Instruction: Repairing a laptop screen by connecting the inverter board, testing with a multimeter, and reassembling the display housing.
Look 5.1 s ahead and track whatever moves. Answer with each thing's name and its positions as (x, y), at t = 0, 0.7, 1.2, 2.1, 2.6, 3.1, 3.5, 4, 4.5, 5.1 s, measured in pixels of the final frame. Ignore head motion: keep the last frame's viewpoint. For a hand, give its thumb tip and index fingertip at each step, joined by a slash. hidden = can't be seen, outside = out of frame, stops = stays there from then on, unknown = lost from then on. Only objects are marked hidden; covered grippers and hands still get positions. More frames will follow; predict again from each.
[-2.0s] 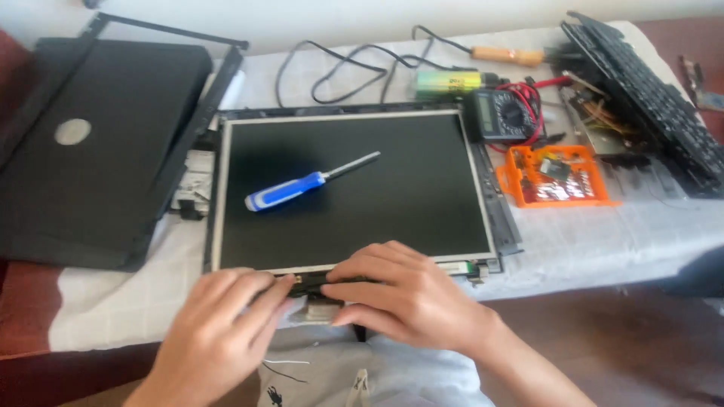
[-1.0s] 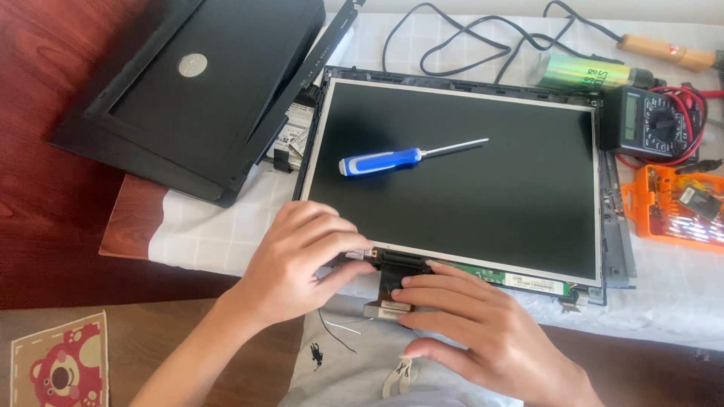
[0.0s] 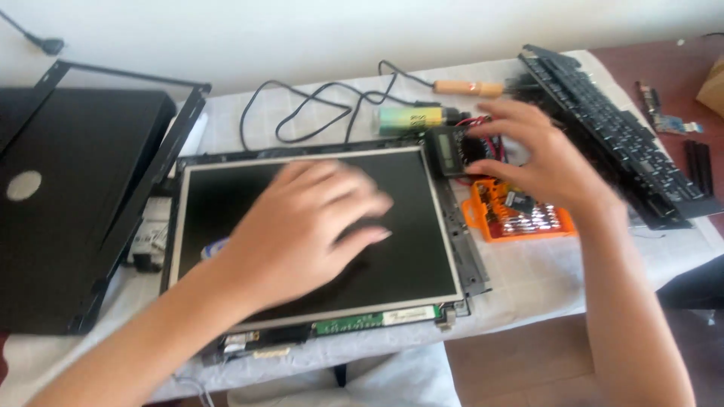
left hand: (383, 237)/(387, 207) (465, 185)/(450, 133) (465, 189)/(449, 138) (470, 192)/(451, 139) (472, 193)/(450, 140) (383, 218)/(384, 183) (208, 242)/(200, 219) (176, 230)/(178, 220) (241, 310)/(239, 303) (225, 278)/(220, 258)
right hand: (472, 170)/(467, 135) (495, 147)/(477, 154) (482, 169)/(470, 168) (478, 160)/(475, 152) (484, 157)/(473, 156) (520, 197)/(515, 192) (513, 216)/(505, 218) (524, 223)/(526, 237) (528, 202)/(529, 207) (525, 211)/(513, 211)

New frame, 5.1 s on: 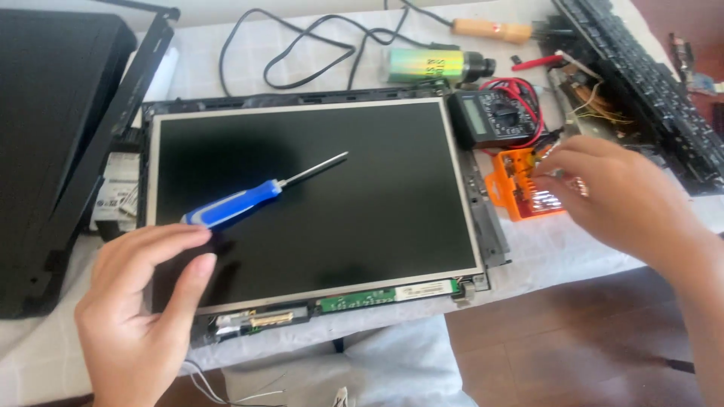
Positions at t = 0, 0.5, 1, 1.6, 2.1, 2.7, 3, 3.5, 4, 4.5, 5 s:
left hand: (214, 258)/(206, 234) (219, 251)/(206, 230) (221, 255)/(211, 233) (224, 254)/(213, 234) (223, 252)/(212, 233) (223, 251)/(213, 238) (226, 251)/(216, 238) (228, 253)/(216, 235) (224, 255)/(215, 234) (228, 253)/(218, 235) (245, 308)/(256, 285)
right hand: (554, 180)/(538, 180) (549, 187)/(540, 208) (554, 188)/(525, 188) (542, 186)/(528, 195) (556, 206)/(538, 202) (553, 211)/(529, 214) (538, 207)/(561, 242) (491, 230)/(526, 247) (528, 219)/(534, 183) (545, 198)/(533, 197) (541, 197)/(533, 204)

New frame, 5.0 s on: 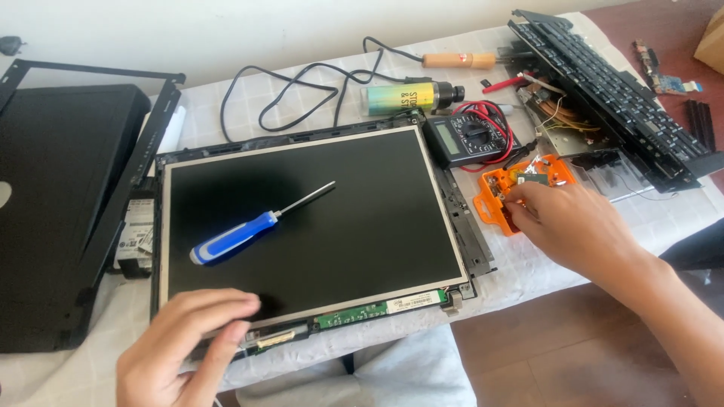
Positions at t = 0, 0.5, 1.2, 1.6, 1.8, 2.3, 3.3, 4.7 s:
blue and grey screwdriver: (261, 223) (261, 223) (261, 223) (261, 223) (261, 223) (261, 223) (261, 223) (114, 358)
display ribbon cable with metal connector: (275, 338) (287, 375) (270, 395) (266, 397) (267, 396) stops
left hand: (247, 329)/(256, 306) (279, 381)/(275, 341) (268, 391)/(227, 351) (261, 390)/(232, 353) (262, 389)/(233, 356) (262, 385)/(233, 357) (265, 387)/(233, 357) (25, 379)/(56, 330)
right hand: (521, 206)/(516, 214) (522, 205)/(522, 203) (280, 327)/(275, 319) (268, 339)/(269, 331) (272, 345)/(275, 339) (292, 349)/(262, 337) (284, 342)/(258, 335) (247, 380)/(229, 318)

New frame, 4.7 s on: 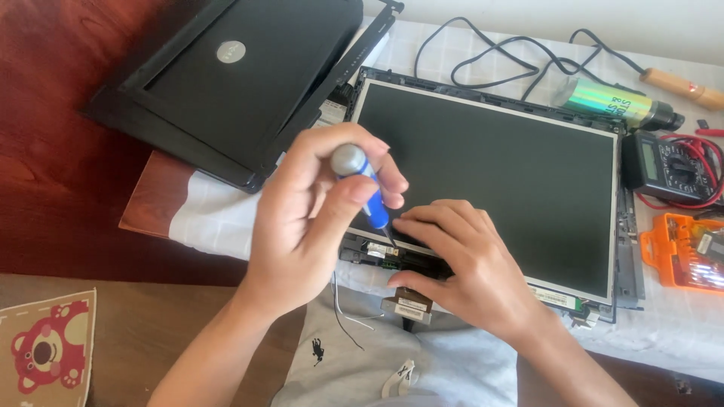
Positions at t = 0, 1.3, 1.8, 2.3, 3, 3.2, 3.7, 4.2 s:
blue and grey screwdriver: (371, 203) (408, 217) (425, 219) (418, 204) (417, 225) (399, 237) (434, 222) (433, 196)
display ribbon cable with metal connector: (409, 305) hidden (424, 270) stops
left hand: (366, 180)/(378, 157) (441, 211)/(435, 168) (426, 205)/(456, 184) (417, 176)/(456, 179) (427, 205)/(456, 199) (387, 218)/(428, 231) (436, 227)/(458, 213) (442, 206)/(460, 195)
right hand: (389, 281)/(396, 225) (404, 269)/(396, 230) (386, 242)/(403, 210) (416, 233)/(406, 172) (403, 239)/(435, 210) (407, 252)/(405, 237) (390, 239)/(404, 210) (403, 233)/(412, 207)

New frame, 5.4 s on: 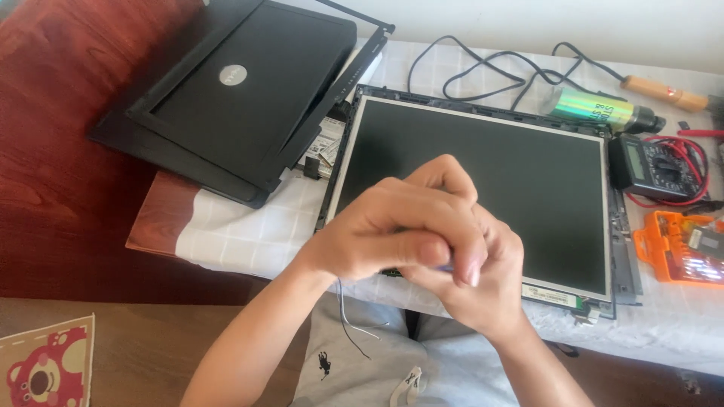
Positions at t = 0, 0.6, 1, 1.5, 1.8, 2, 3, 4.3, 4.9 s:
blue and grey screwdriver: (447, 268) (422, 223) (410, 225) (397, 227) (459, 200) (498, 197) (499, 198) (593, 208) (586, 213)
display ribbon cable with metal connector: (432, 270) (432, 270) (432, 270) (432, 270) (432, 270) (432, 270) (432, 270) (425, 297) (431, 316)
left hand: (446, 247)/(469, 276) (454, 188)/(469, 186) (420, 193)/(449, 209) (394, 194)/(450, 206) (385, 262)/(394, 237) (384, 266)/(387, 259) (387, 265)/(398, 261) (410, 309)/(407, 303) (413, 296)/(436, 287)
right hand: (401, 255)/(426, 247) (406, 237)/(417, 182) (388, 242)/(439, 230) (370, 242)/(387, 192) (431, 226)/(442, 200) (495, 199)/(482, 190) (496, 202)/(482, 192) (598, 202)/(575, 190) (591, 207)/(570, 194)

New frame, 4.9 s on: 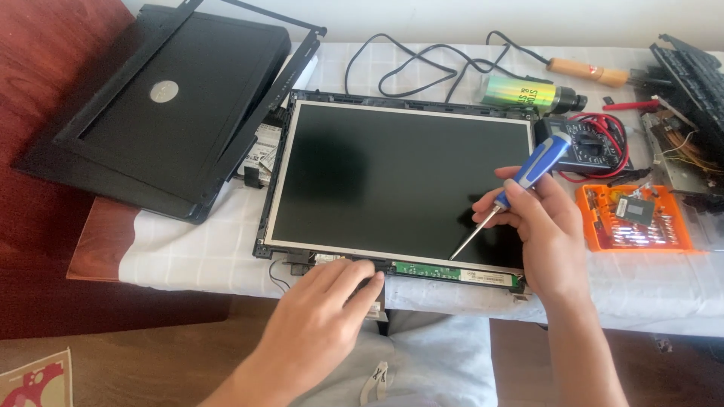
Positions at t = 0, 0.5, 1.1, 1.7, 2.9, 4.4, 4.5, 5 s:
blue and grey screwdriver: (511, 192) (516, 193) (515, 197) (516, 195) (638, 209) (613, 271) (612, 276) (608, 288)
black screen bezel frame: (179, 104) (179, 104) (179, 104) (179, 104) (413, 108) (400, 185) stops
display ribbon cable with metal connector: (372, 309) (376, 313) (370, 294) (364, 272) (364, 272) (355, 267) stops
left hand: (357, 291)/(377, 279) (368, 286)/(374, 284) (379, 287)/(379, 289) (310, 234)/(312, 210) (362, 212)/(380, 180) (336, 280)/(344, 267) (338, 280)/(350, 263) (291, 213)/(275, 175)
right hand: (514, 186)/(498, 176) (517, 187)/(504, 177) (515, 190)/(503, 179) (516, 189)/(506, 179) (642, 171)/(615, 207) (541, 266)/(595, 292) (544, 266)/(587, 296) (553, 266)/(587, 304)

